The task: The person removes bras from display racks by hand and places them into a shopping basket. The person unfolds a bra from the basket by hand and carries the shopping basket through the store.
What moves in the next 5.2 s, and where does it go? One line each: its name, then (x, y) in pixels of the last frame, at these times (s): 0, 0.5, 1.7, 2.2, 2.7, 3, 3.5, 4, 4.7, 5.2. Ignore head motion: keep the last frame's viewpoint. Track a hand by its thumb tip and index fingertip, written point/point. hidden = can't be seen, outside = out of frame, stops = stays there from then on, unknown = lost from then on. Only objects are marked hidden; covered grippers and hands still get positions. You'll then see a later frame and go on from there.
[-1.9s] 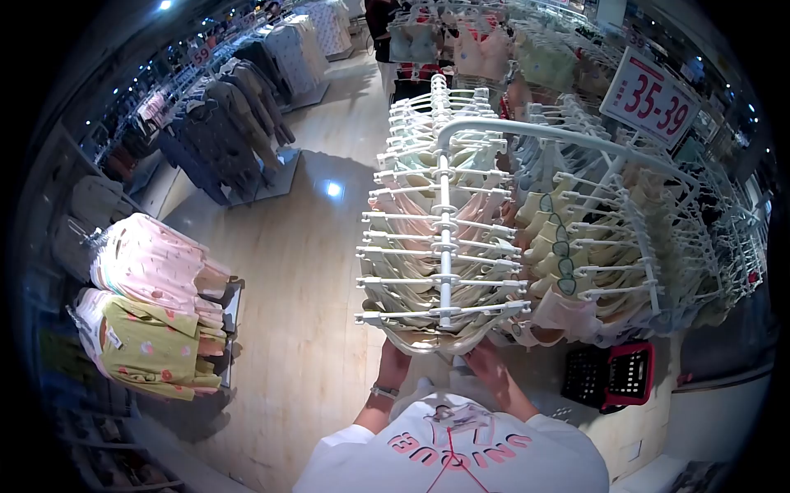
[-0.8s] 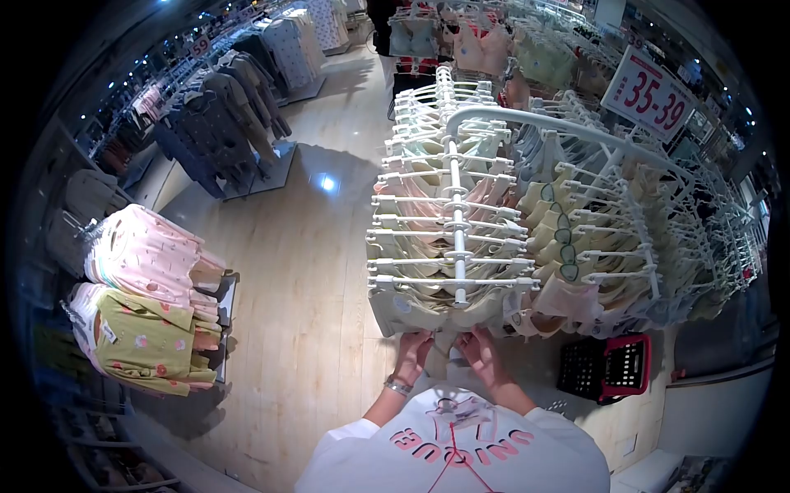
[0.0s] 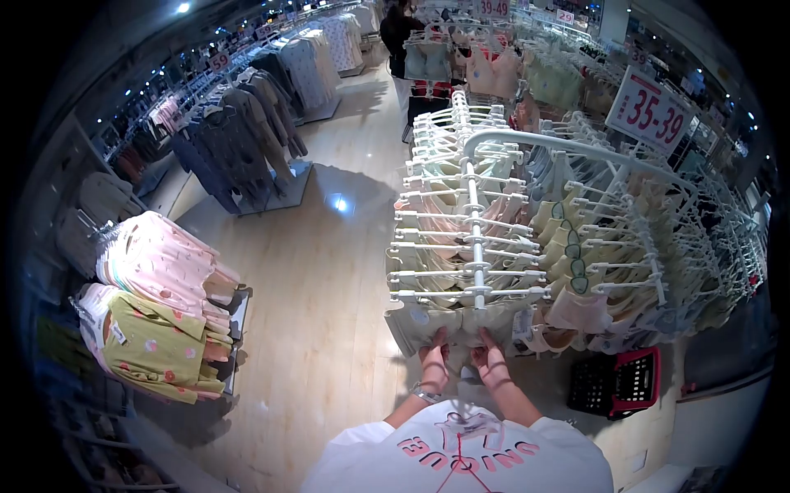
left hand: (443, 330)/(439, 338) (442, 333)/(437, 338) (443, 332)/(440, 338) (443, 331)/(439, 341) (444, 333)/(441, 340) (444, 333)/(441, 342) (445, 339)/(444, 347) (437, 348)/(438, 352) (407, 343)/(412, 340) (429, 346)/(433, 339)
right hand: (481, 331)/(482, 332) (480, 333)/(479, 336) (478, 335)/(480, 338) (478, 334)/(479, 337) (478, 335)/(479, 339) (480, 336)/(480, 339) (483, 343)/(484, 342) (502, 344)/(500, 347) (512, 337)/(509, 337) (498, 343)/(495, 343)

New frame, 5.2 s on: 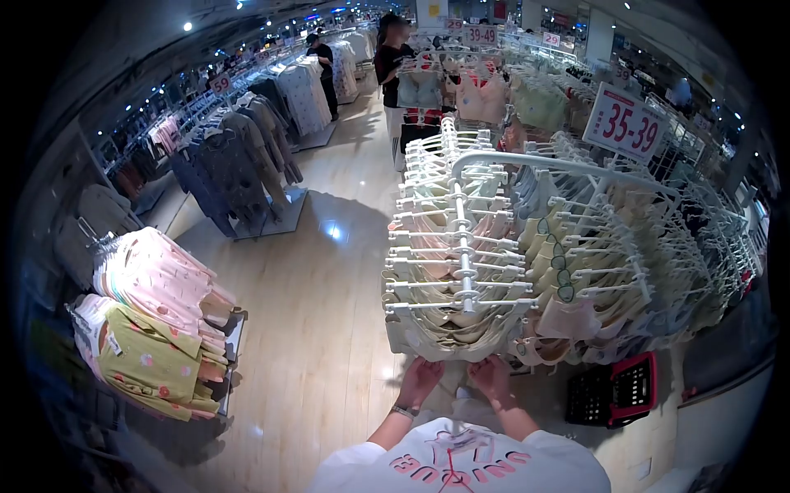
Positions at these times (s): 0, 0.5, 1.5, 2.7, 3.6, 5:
left hand: (424, 358)/(427, 352) (432, 350)/(431, 343) (432, 352)/(426, 348) (438, 358)/(433, 360) (403, 362)/(410, 360) (429, 360)/(427, 353)
right hand: (490, 354)/(487, 354) (487, 346)/(481, 344) (486, 334)/(475, 332) (488, 346)/(484, 340) (508, 343)/(497, 339) (489, 352)/(484, 353)

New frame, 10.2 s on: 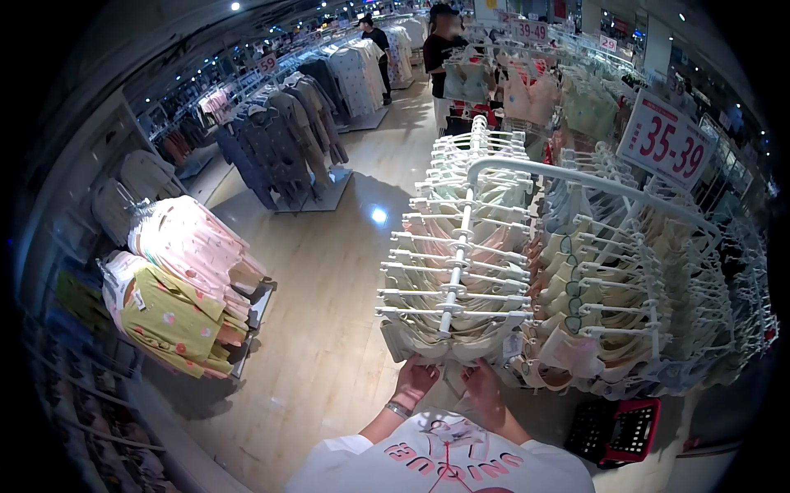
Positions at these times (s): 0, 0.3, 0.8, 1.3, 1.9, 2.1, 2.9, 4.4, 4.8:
pale pink bra: (570, 354) (570, 354) (570, 354) (570, 354) (570, 354) (570, 354) (570, 354) (590, 365) (589, 359)
left hand: (417, 355)/(423, 354) (416, 356)/(423, 354) (414, 355)/(421, 354) (406, 348)/(412, 347) (400, 347)/(406, 345) (418, 370)/(421, 371) (554, 384)/(542, 353) (539, 372)/(540, 368) (538, 378)/(530, 366)
right hand: (480, 359)/(477, 357) (479, 364)/(475, 363) (481, 365)/(476, 364) (496, 360)/(493, 360) (502, 370)/(498, 367) (518, 377)/(514, 373) (615, 387)/(622, 373) (620, 386)/(622, 378) (619, 390)/(620, 386)

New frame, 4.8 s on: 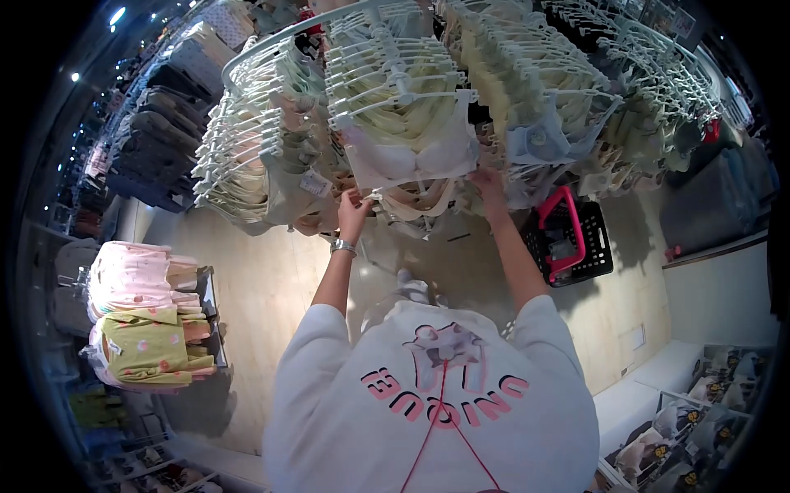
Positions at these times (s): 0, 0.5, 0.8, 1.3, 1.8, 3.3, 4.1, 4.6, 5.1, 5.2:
beige bra: (415, 203) (423, 196) (438, 196) (450, 218) (436, 222) (435, 216) (437, 212) (444, 215) stops
left hand: (368, 198)/(358, 192) (439, 226)/(435, 202) (444, 213)/(439, 202) (453, 212)/(453, 214) (402, 238)/(401, 241) (398, 244)/(394, 249) (403, 240)/(402, 244) (405, 242)/(407, 241) (413, 233)/(413, 239) (409, 231)/(412, 238)
right hand: (473, 177)/(475, 174) (483, 294)/(480, 297) (488, 290)/(483, 292) (464, 232)/(457, 230) (458, 225)/(456, 226) (478, 226)/(477, 226) (482, 221)/(478, 220) (479, 210)/(477, 212) stops

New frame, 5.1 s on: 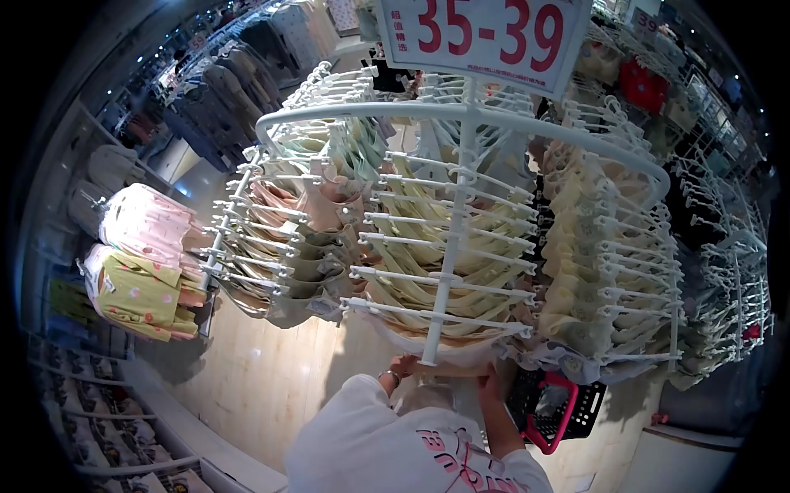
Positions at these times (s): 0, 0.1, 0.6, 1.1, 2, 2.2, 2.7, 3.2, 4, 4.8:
black shopping basket with pink handle: (557, 407) (557, 407) (557, 407) (575, 419) (571, 423) (573, 421) (576, 420) (591, 419) stops
beige bra: (449, 367) (447, 367) (445, 347) stops
left hand: (413, 355)/(412, 358) (411, 351)/(412, 356) (400, 364)/(400, 367) (434, 425)/(431, 424) (542, 377)/(529, 354) (560, 377)/(555, 352) (554, 368)/(555, 364) (564, 380)/(566, 378) (572, 384)/(574, 379) (575, 378)/(576, 376)
right hand: (492, 363)/(488, 360) (491, 364)/(488, 361) (518, 373)/(515, 373) (566, 435)/(582, 426) (562, 462)/(574, 447) (564, 469)/(576, 453) (564, 479)/(572, 466) (581, 408)/(594, 398) (599, 381)/(597, 385) (606, 383)/(604, 383)

